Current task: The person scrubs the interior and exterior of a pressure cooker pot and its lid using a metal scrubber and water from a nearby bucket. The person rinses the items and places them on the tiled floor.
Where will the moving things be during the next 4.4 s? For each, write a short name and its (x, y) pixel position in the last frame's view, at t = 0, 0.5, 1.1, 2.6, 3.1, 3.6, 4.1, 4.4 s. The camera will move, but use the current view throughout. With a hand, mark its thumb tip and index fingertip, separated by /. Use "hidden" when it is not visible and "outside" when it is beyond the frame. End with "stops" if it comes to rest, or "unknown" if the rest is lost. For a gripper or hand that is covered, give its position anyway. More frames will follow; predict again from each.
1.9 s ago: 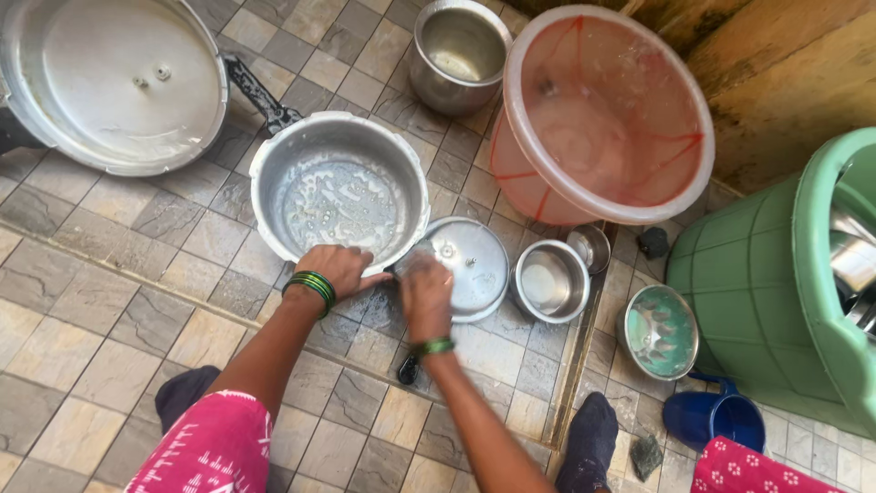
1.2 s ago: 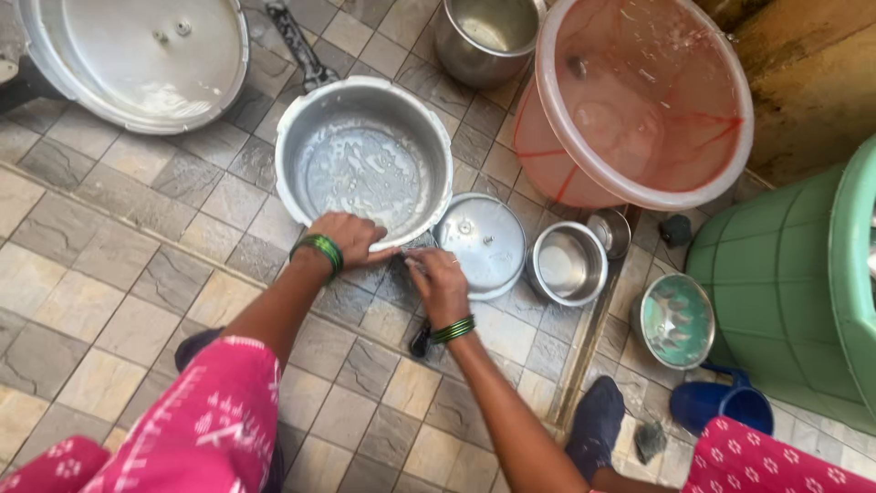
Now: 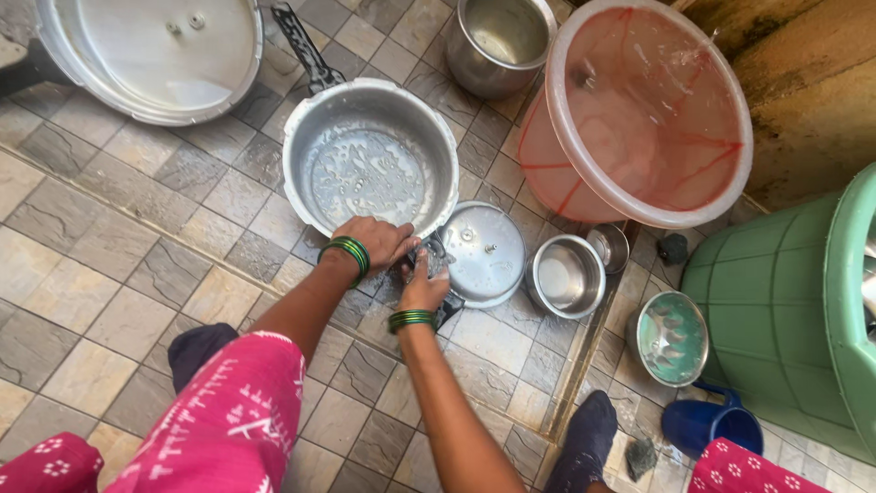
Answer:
aluminium pressure cooker pot: (370, 163) (372, 163) (368, 161) (378, 172) (379, 169) (377, 177) (395, 156) (401, 112)
large pressure cooker lid with black handle: (151, 41) (151, 41) (151, 41) (151, 41) (151, 41) (151, 41) (151, 41) (149, 1)
steel wool scrubber: (431, 262) (431, 281) (490, 271) (463, 237) (460, 197) (470, 127) (395, 213) (407, 168)
left hand: (414, 241)/(404, 234) (415, 240)/(402, 238) (413, 233)/(400, 236) (375, 224)/(364, 203) (313, 200)/(292, 175) (302, 177)/(292, 129) (273, 159)/(232, 132) (228, 134)/(223, 90)
right hand: (422, 250)/(427, 253) (436, 245)/(447, 273) (500, 250)/(507, 251) (478, 236)/(473, 230) (457, 190)/(470, 190) (458, 149)/(470, 133) (389, 230)/(375, 224) (404, 188)/(391, 185)

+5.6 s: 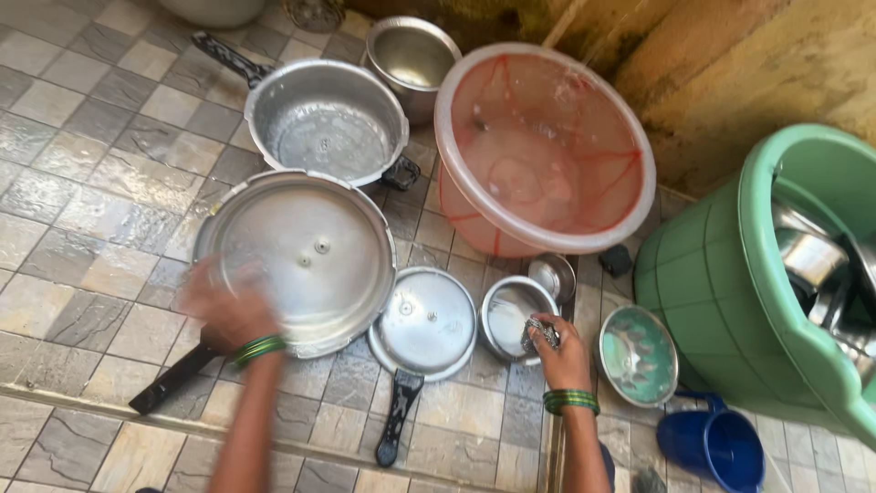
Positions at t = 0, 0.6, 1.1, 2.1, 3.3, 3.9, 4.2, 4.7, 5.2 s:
large pressure cooker lid with black handle: (296, 263) (296, 263) (296, 263) (241, 221) (320, 266) (310, 266) (312, 256) (306, 285) (312, 281)
steel wool scrubber: (542, 333) (560, 320) (559, 327) (647, 345) (225, 290) (299, 335) (260, 312) (296, 269) (316, 273)
left hand: (275, 266)/(240, 252) (480, 119)/(498, 121) (357, 316)/(345, 298) (188, 243)/(173, 231) (211, 287)/(215, 291) (221, 278)/(201, 247) (234, 263)/(213, 239) (264, 230)/(257, 195) (265, 225)/(260, 204)
right hand: (533, 326)/(539, 312) (567, 314)/(572, 303) (589, 327)/(582, 311) (637, 342)/(647, 336) (233, 295)/(236, 275) (286, 348)/(273, 337) (267, 330)/(263, 312) (321, 277)/(308, 272) (309, 292)/(318, 275)

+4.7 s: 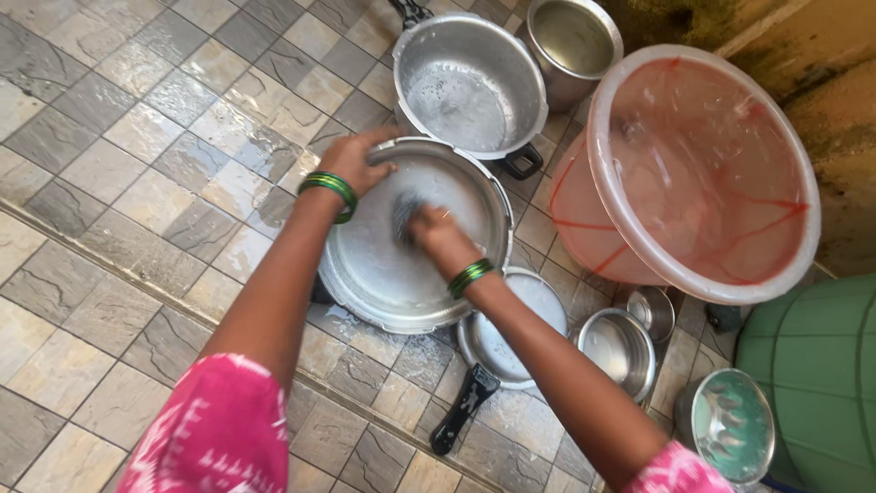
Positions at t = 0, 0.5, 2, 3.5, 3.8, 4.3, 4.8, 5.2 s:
large pressure cooker lid with black handle: (415, 236) (421, 231) (407, 218) (419, 229) (420, 220) (425, 222) (422, 227) (430, 230)
steel wool scrubber: (407, 216) (418, 226) (410, 219) (429, 189) (440, 208) (385, 190) (368, 282) (373, 280)
left hand: (390, 169)/(395, 132) (391, 164)/(393, 141) (383, 153)/(371, 151) (391, 156)/(391, 134) (390, 153)/(390, 130) (393, 156)/(393, 133) (402, 157)/(404, 130) (407, 163)/(408, 137)
right hand: (428, 233)/(417, 224) (406, 243)/(420, 230) (421, 221)/(417, 211) (436, 223)/(428, 220) (439, 214)/(458, 212) (371, 226)/(371, 223) (359, 277)/(356, 259) (372, 297)/(351, 286)

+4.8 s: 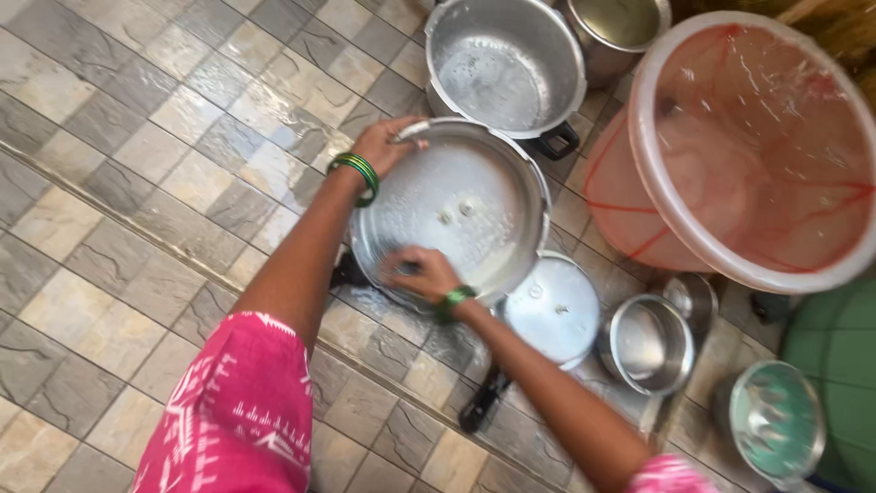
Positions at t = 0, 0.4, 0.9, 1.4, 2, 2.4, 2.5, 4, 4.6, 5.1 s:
large pressure cooker lid with black handle: (450, 212) (459, 215) (450, 216) (454, 242) (436, 262) (441, 238) (446, 238) (455, 234) (454, 214) (425, 206)
steel wool scrubber: (398, 267) (403, 265) (391, 262) (395, 293) (385, 192) (368, 199) (370, 208) (412, 185) (379, 242) (433, 272)
left hand: (428, 140)/(430, 112) (433, 146)/(434, 119) (432, 144)/(435, 118) (401, 161)/(409, 150) (375, 167)/(388, 168) (367, 232)/(349, 199) (372, 237)/(352, 198) (358, 211)/(359, 206) (369, 196)/(351, 194) (348, 192)/(323, 187)
right hand: (389, 262)/(385, 245) (402, 282)/(382, 271) (406, 286)/(394, 276) (403, 300)/(393, 290) (384, 210)/(386, 203) (374, 211)/(375, 194) (377, 214)/(374, 198) (402, 191)/(398, 190) (382, 250)/(374, 237) (435, 290)/(420, 285)

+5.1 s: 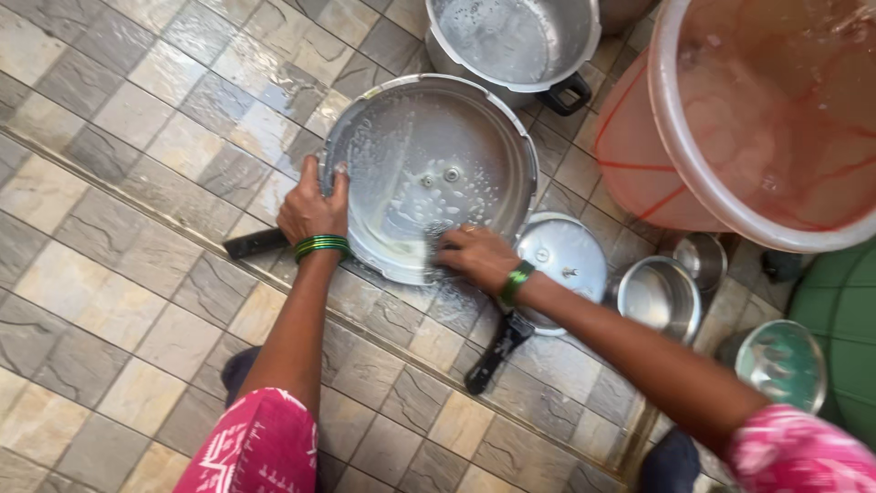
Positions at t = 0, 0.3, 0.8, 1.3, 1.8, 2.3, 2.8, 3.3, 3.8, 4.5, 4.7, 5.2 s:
large pressure cooker lid with black handle: (428, 179) (434, 168) (442, 177) (449, 160) (445, 168) (451, 168) (474, 179) (477, 184) (480, 174) (481, 171) (472, 169) (477, 164)
steel wool scrubber: (438, 251) (366, 248) (414, 246) (378, 243) (450, 221) (495, 155) (477, 242) (418, 248) (444, 251) (455, 224) (457, 217) (438, 222)
left hand: (344, 167)/(317, 162) (342, 163)/(317, 159) (351, 169)/(327, 176) (377, 130)/(366, 122) (393, 104)/(458, 51) (487, 82)/(510, 74) (504, 93)/(521, 89) (507, 91)/(525, 93) (522, 89)/(538, 91) (542, 93)/(557, 94) (545, 88)/(551, 95) (553, 82)/(561, 82)
right hand: (441, 269)/(424, 263) (385, 260)/(374, 239) (424, 276)/(407, 246) (384, 269)/(388, 244) (449, 238)/(456, 196) (496, 217)/(488, 194) (465, 261)/(460, 249) (432, 242)/(420, 217) (427, 288)/(444, 254) (403, 224)/(412, 209) (447, 207)/(450, 204) (426, 237)/(426, 228)

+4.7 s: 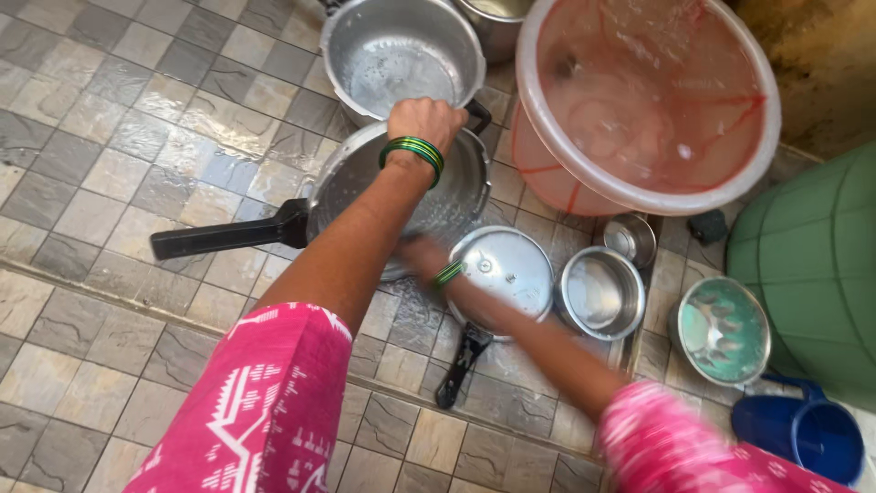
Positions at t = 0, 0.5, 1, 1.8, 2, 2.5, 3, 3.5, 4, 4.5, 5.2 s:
large pressure cooker lid with black handle: (398, 199) (404, 193) (380, 211) (364, 228) (363, 242) (376, 244) (372, 245) (374, 243) (371, 247) (371, 241) (365, 245)
steel wool scrubber: (407, 246) (386, 254) (360, 262) (316, 265) (409, 238) (388, 252) (379, 257) (402, 235) (364, 243) (373, 245) (416, 225)
left hand: (443, 118)/(451, 122) (449, 111)/(459, 111) (294, 215)/(285, 204) (292, 191)/(303, 157) (292, 200)/(301, 166) (300, 211)/(302, 178) (296, 215)/(300, 184) (297, 218)/(299, 185) (297, 217)/(298, 183) (295, 213)/(298, 182) (296, 207)/(305, 177)
right hand: (394, 239)/(399, 236) (377, 269)/(376, 261) (369, 287)/(356, 269) (316, 302)/(316, 292) (386, 242)/(380, 237) (381, 286)/(386, 275) (396, 258)/(385, 243) (386, 245)/(398, 225) (395, 248)/(372, 251) (359, 248)/(376, 235) (401, 237)/(420, 224)

